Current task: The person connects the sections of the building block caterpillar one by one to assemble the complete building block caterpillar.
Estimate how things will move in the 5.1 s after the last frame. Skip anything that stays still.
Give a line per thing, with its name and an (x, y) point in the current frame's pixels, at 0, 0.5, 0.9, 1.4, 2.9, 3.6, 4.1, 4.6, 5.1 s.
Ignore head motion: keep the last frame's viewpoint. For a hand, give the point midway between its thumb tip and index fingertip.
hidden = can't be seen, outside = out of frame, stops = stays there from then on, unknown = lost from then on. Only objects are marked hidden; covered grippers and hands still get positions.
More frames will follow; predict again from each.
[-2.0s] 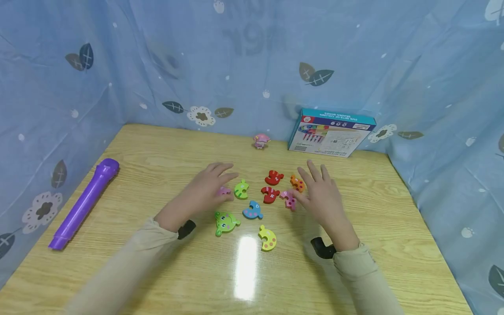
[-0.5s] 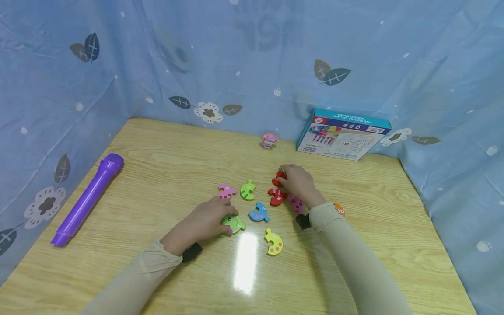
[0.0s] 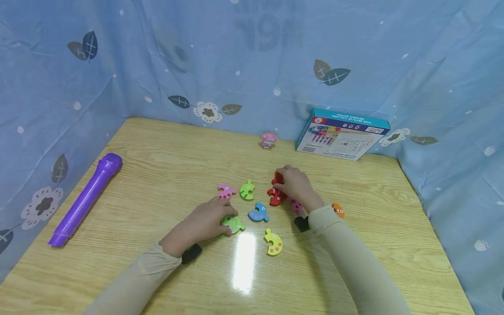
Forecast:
red number 2 caterpillar piece: (278, 179) (264, 204) (252, 229) (236, 239) stops
orange dotted caterpillar piece: (304, 185) (304, 185) (304, 185) (304, 185) (304, 185) (303, 186) (304, 185) (277, 210) (255, 241)
right hand: (276, 180) (260, 203) (247, 227) (233, 240) (279, 221) (303, 185) (303, 186) (276, 210) (253, 243)

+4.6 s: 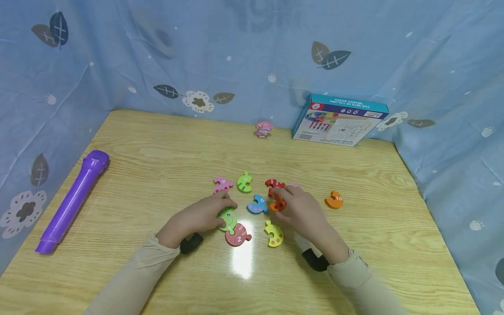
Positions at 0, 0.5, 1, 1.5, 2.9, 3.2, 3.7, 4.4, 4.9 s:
orange dotted caterpillar piece: (277, 204) (256, 237) (252, 237) stops
pink number 4 caterpillar piece: (223, 185) (223, 185) (223, 185) (223, 185) (227, 182) (246, 191) (255, 219) stops
right hand: (276, 204) (253, 238) (250, 241) (251, 232) (223, 184) (241, 194) (252, 220) (251, 221) (251, 217)

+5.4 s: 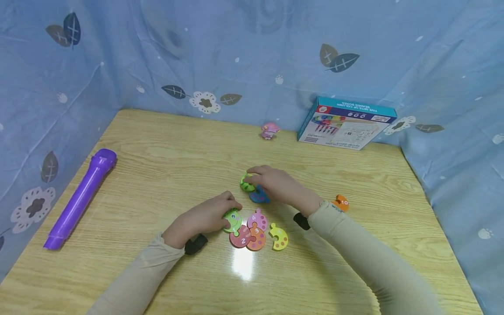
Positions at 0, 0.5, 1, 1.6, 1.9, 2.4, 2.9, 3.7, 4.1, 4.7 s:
green striped caterpillar piece: (247, 183) (247, 186) (251, 181) (259, 206) stops
blue caterpillar piece: (259, 196) (259, 196) (259, 196) (259, 196) (259, 196) (259, 196) (257, 193) (265, 186) (277, 204) (275, 209)
right hand: (254, 185) (246, 183) (253, 179) (262, 208) (259, 208) (258, 207) (261, 189) (261, 189) (272, 205) (270, 211)

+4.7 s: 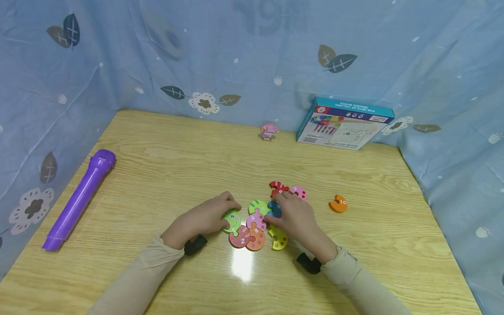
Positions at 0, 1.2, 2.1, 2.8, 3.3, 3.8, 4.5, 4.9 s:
yellow dotted caterpillar piece: (279, 238) (277, 237) (284, 227) (287, 212) (286, 209) (286, 213) stops
red striped number 8 caterpillar piece: (278, 188) (278, 188) (278, 188) (278, 188) (278, 188) (278, 188) (283, 185) (287, 195)
right hand: (269, 211) (276, 230) (281, 231) (283, 215) (283, 210) (280, 187) (278, 188) (283, 199)

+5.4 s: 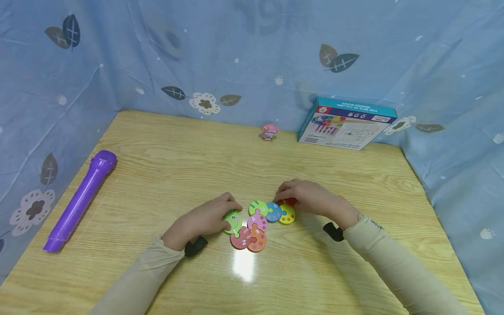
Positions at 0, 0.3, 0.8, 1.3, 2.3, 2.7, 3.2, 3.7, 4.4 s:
pink caterpillar piece with magenta dots: hidden hidden (300, 197) (301, 196) (290, 190) stops
orange number 10 caterpillar tail piece: (342, 203) (342, 203) (342, 203) (342, 203) (342, 203) (342, 203) (342, 203) (342, 203) (333, 195)
right hand: (285, 204) (284, 204) (293, 197) (298, 199) (287, 191) (288, 190) (287, 190) (333, 187) (329, 198)

